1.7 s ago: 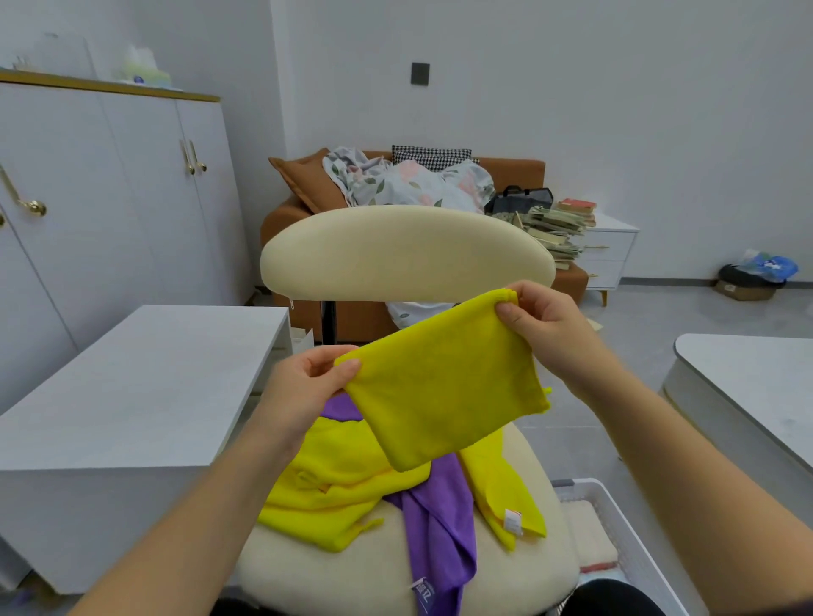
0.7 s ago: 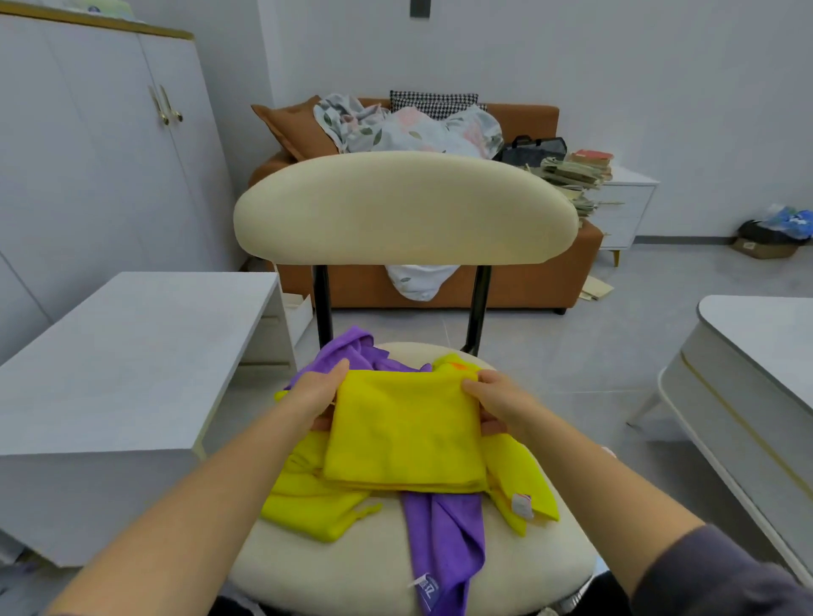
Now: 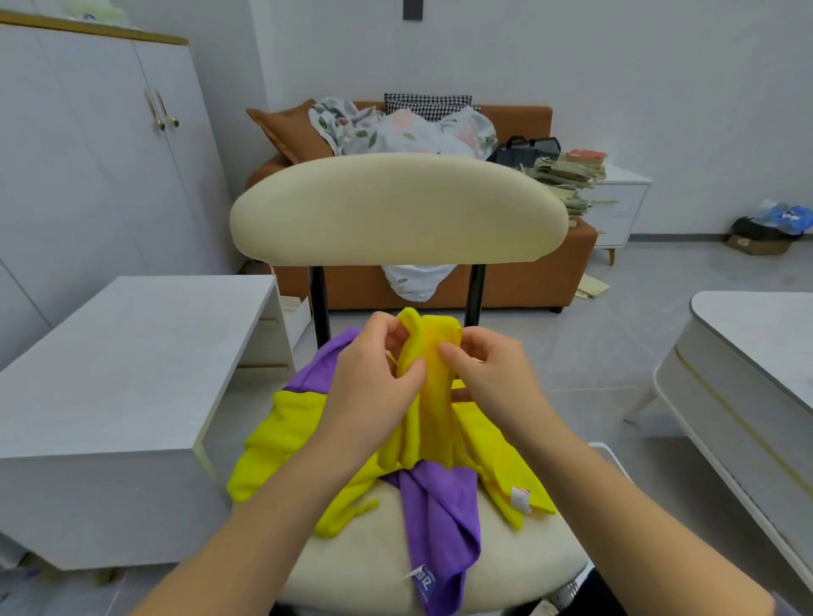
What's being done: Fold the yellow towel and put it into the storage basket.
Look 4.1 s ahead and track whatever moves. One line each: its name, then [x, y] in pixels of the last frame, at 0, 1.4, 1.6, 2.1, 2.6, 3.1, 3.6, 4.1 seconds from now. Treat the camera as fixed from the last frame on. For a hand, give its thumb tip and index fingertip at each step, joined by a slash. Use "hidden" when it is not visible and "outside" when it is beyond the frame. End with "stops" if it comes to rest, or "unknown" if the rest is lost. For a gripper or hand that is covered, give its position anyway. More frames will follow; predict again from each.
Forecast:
yellow towel: [428, 387] [477, 416] [510, 379] [634, 395] [601, 489] [566, 495] [581, 500] [598, 581]
left hand: [425, 354]/[415, 338] [450, 350]/[436, 329] [484, 357]/[479, 379] [627, 370]/[612, 378] [592, 456]/[583, 454] [551, 466]/[547, 464] [572, 479]/[569, 459] [594, 539]/[588, 532]
right hand: [439, 343]/[432, 346] [510, 333]/[496, 355] [561, 322]/[544, 334] [673, 391]/[642, 380] [643, 496]/[625, 488] [596, 493]/[589, 491] [609, 498]/[601, 490] [648, 581]/[644, 590]

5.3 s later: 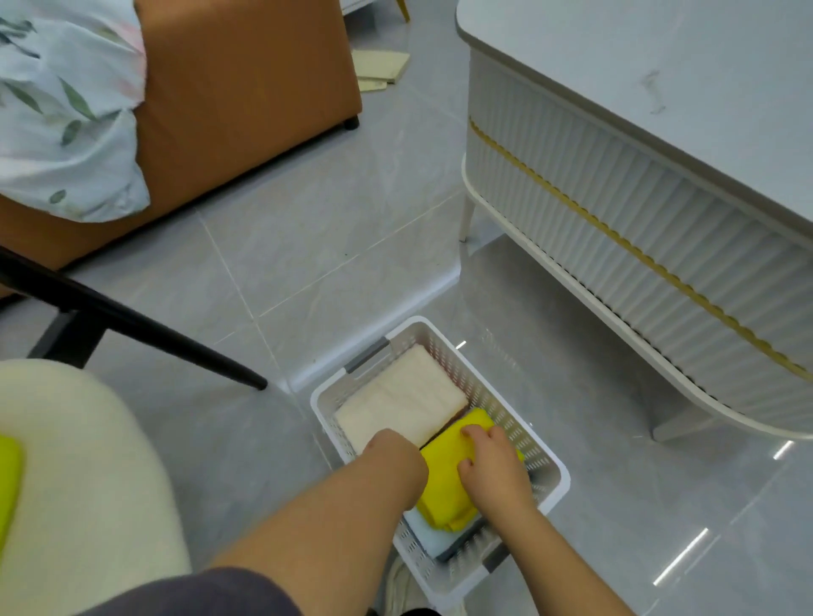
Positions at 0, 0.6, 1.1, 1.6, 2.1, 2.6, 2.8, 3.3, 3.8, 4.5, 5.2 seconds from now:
yellow towel: [452, 470] outside stops
right hand: [470, 454]/[464, 424] outside outside outside outside unknown

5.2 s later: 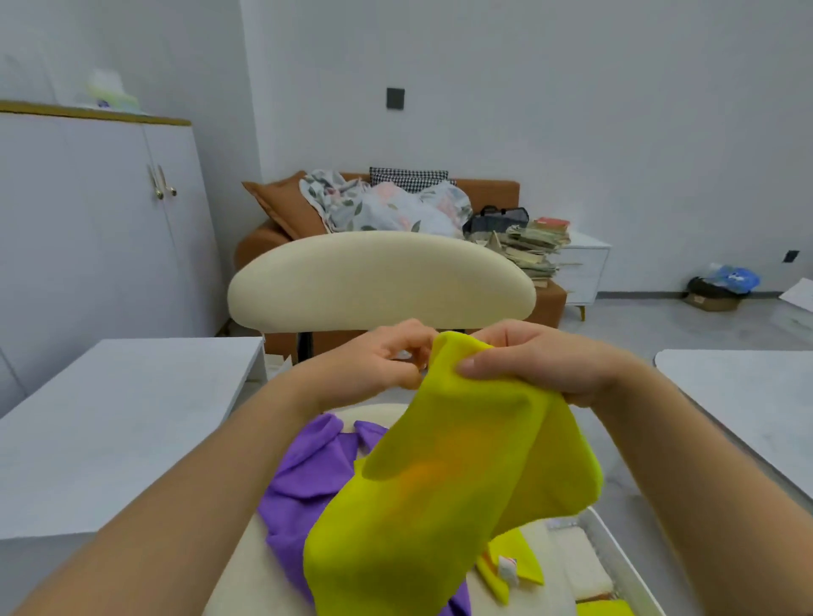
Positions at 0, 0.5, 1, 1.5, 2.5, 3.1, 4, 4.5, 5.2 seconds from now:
yellow towel: [438, 480] [439, 450] [426, 406] [413, 267] [403, 529] [399, 539] [398, 504] [399, 504] [400, 494]
left hand: [430, 380]/[453, 364] [372, 311]/[346, 306] [290, 224]/[281, 233] [265, 134]/[276, 140] [314, 448]/[312, 469] [327, 464]/[316, 485] [305, 430]/[307, 433] [310, 437]/[311, 432] [303, 425]/[303, 427]
right hand: [459, 366]/[451, 383] [518, 355]/[504, 350] [609, 260]/[562, 259] [587, 158]/[567, 159] [487, 440]/[479, 445] [468, 451]/[482, 458] [483, 426]/[483, 436] [477, 413]/[480, 418] [496, 415]/[490, 407]

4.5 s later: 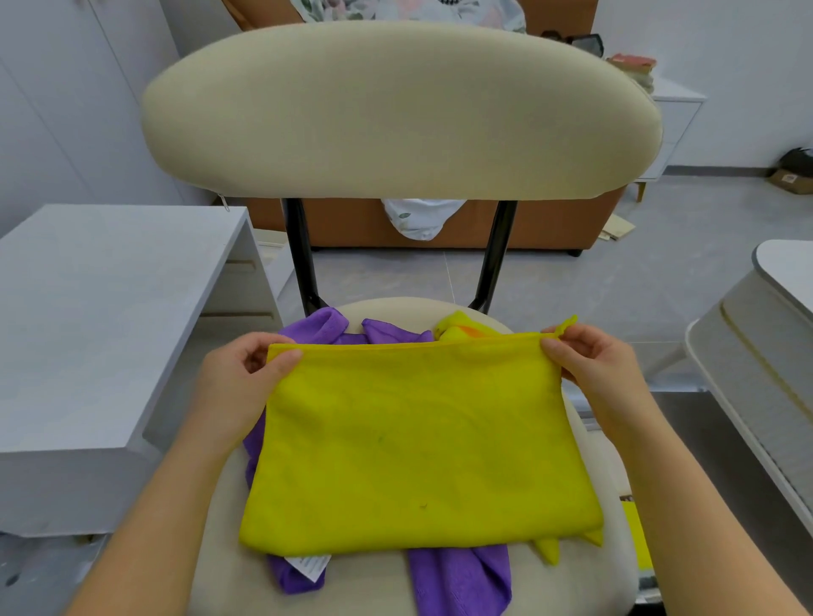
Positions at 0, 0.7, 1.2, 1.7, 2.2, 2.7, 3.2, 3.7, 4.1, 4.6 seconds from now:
yellow towel: [419, 445] [421, 435] [425, 442] [420, 438] [436, 366] [423, 466] [414, 456] [421, 439] [420, 389] [437, 484]
left hand: [297, 348]/[298, 343] [272, 344]/[282, 340] [312, 363]/[316, 362] [280, 332]/[301, 339] [157, 320]/[192, 336] [247, 421]/[265, 436] [260, 409]/[260, 429] [235, 400]/[253, 408] [242, 214]/[250, 250] [314, 303]/[317, 324]
right hand: [543, 332]/[539, 333] [561, 329]/[556, 319] [544, 345]/[540, 337] [564, 348]/[541, 330] [811, 354]/[724, 326] [589, 401]/[583, 410] [549, 389]/[548, 389] [583, 373]/[584, 407] [621, 227]/[595, 274] [570, 291]/[558, 335]

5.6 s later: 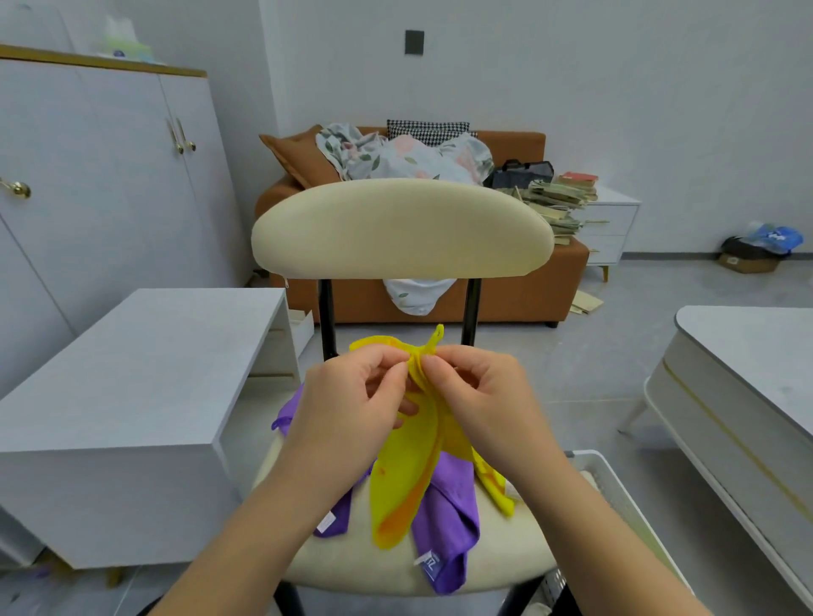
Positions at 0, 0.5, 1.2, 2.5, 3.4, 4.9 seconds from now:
yellow towel: [409, 445] [441, 479] [459, 458] [427, 422] [414, 409] [415, 413]
left hand: [403, 364]/[423, 364] [405, 396]/[406, 364] [396, 457]/[402, 413] [380, 480]/[382, 454] [334, 417]/[343, 409] [413, 471]/[431, 440]
right hand: [421, 358]/[407, 377] [446, 383]/[426, 382] [482, 371]/[474, 375] [470, 390]/[459, 387] [471, 391]/[466, 385] [460, 399]/[463, 389]

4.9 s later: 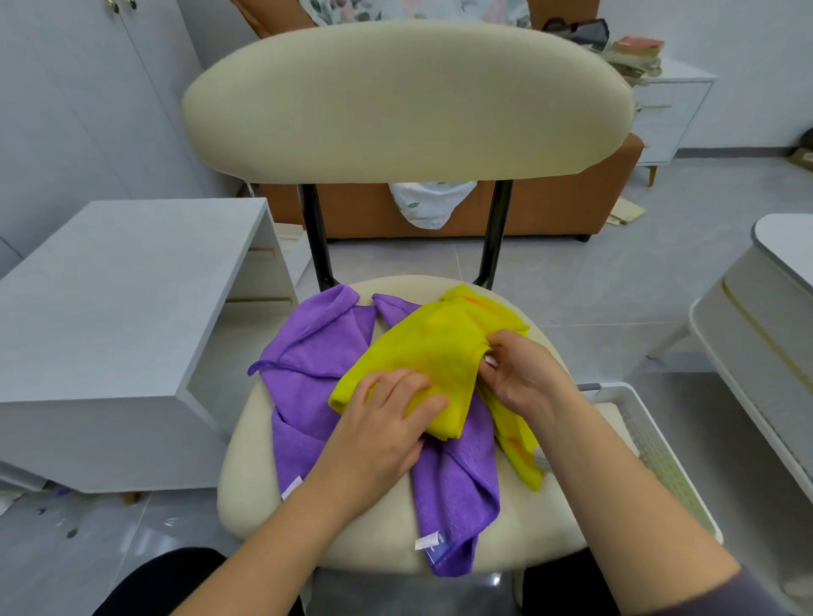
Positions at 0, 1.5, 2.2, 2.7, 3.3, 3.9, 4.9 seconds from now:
yellow towel: [422, 362] [432, 397] [426, 367] [434, 387] [436, 374] [422, 359] [397, 392]
left hand: [418, 434]/[442, 399] [368, 359]/[358, 335] [349, 331]/[358, 336] [337, 313]/[368, 354] [360, 327]/[355, 342] [331, 316]/[338, 314] [292, 428]/[308, 403]
right hand: [480, 342]/[485, 331] [479, 321]/[486, 334] [507, 299]/[497, 306] [491, 310]/[480, 331] [497, 311]/[500, 311] [496, 298]/[484, 281] [430, 441]/[402, 395]

